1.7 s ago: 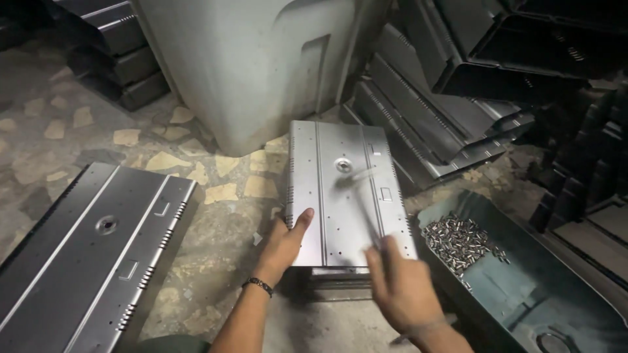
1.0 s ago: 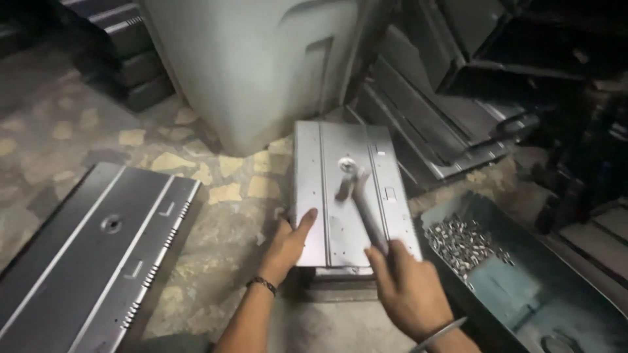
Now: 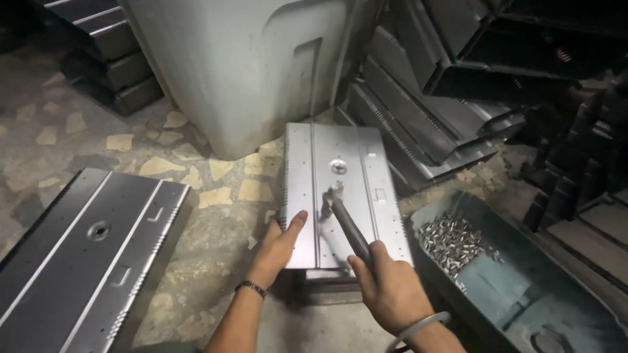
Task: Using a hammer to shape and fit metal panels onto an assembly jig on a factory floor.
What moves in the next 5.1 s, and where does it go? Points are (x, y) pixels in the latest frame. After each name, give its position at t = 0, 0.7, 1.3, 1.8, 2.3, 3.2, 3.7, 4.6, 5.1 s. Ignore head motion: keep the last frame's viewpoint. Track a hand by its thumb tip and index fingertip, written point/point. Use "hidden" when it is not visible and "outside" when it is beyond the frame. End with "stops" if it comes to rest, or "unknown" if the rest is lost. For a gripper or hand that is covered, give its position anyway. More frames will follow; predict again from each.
hammer: (349, 227) (395, 198) (475, 241) (480, 263) stops
silver vented metal panel: (341, 196) (341, 198) (349, 198) (347, 199) (349, 179) (201, 186) (79, 190) (43, 259) (57, 259)
left hand: (305, 214)/(294, 214) (308, 214)/(289, 219) (309, 213)/(294, 217) (307, 211)/(298, 216) (280, 190)/(293, 199) (126, 30)/(148, 65) (141, 163)/(89, 142) (132, 290)/(95, 241) (136, 286)/(93, 236)
right hand: (357, 255)/(374, 256) (373, 245)/(390, 248) (476, 249)/(488, 248) (398, 223)/(402, 232) (420, 214)/(394, 238) (294, 241)/(234, 251) (275, 241)/(256, 243) (435, 220)/(440, 228) (424, 244)/(429, 248)

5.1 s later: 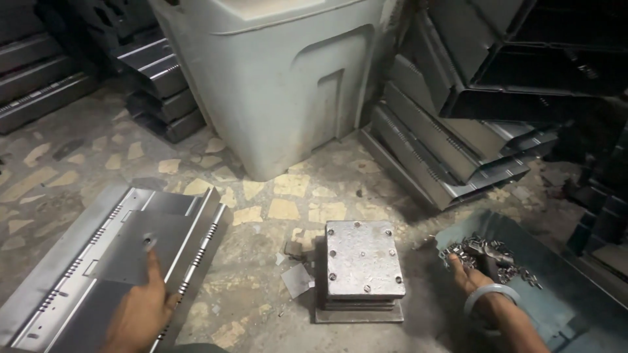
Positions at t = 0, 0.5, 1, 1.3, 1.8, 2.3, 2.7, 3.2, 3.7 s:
silver vented metal panel: (118, 267) (134, 259) stops
left hand: (178, 294)/(144, 248) (302, 202)/(355, 221) (340, 233)/(374, 228) (347, 239)/(372, 232) (334, 231)/(356, 227) (335, 234)/(357, 229) (335, 229)/(358, 228) (323, 225)/(342, 220) (324, 234)/(325, 228)
right hand: (452, 262)/(458, 266) (469, 281)/(464, 276) (453, 242)/(452, 240) (394, 247)/(392, 240) (372, 260)/(372, 253) (368, 262)/(369, 255) (365, 264)/(367, 257) (363, 263)/(364, 257) (398, 246)/(401, 240)

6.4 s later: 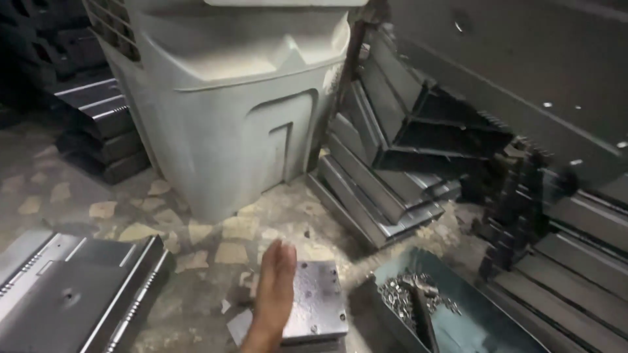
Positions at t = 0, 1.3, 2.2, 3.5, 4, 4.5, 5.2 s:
silver vented metal panel: (520, 74) (293, 294) (282, 265) (289, 278) stops
left hand: (286, 254)/(281, 242) (242, 292)/(247, 293) (229, 295)/(244, 296) (252, 281)/(239, 266) stops
right hand: (602, 147)/(565, 178) (354, 345)/(351, 327) outside/(336, 343) (350, 311)/(342, 298) stops

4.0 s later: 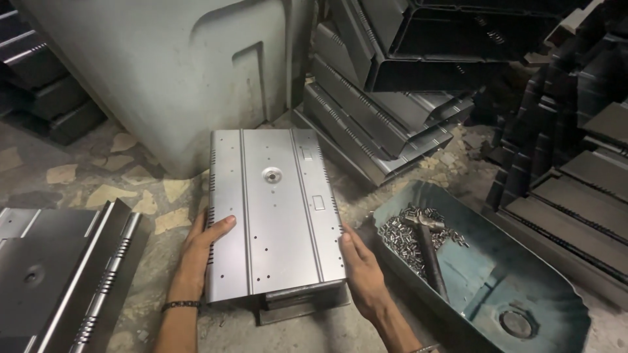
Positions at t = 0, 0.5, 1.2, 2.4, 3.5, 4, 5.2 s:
hammer: (428, 250) (428, 250) (428, 250) (428, 250) (438, 214) (355, 233) (605, 169)
right hand: (344, 236)/(336, 224) (343, 236)/(335, 222) (342, 235)/(334, 223) (342, 235)/(336, 221) (427, 207)/(429, 219) (356, 254)/(366, 266) (520, 190)/(472, 191)

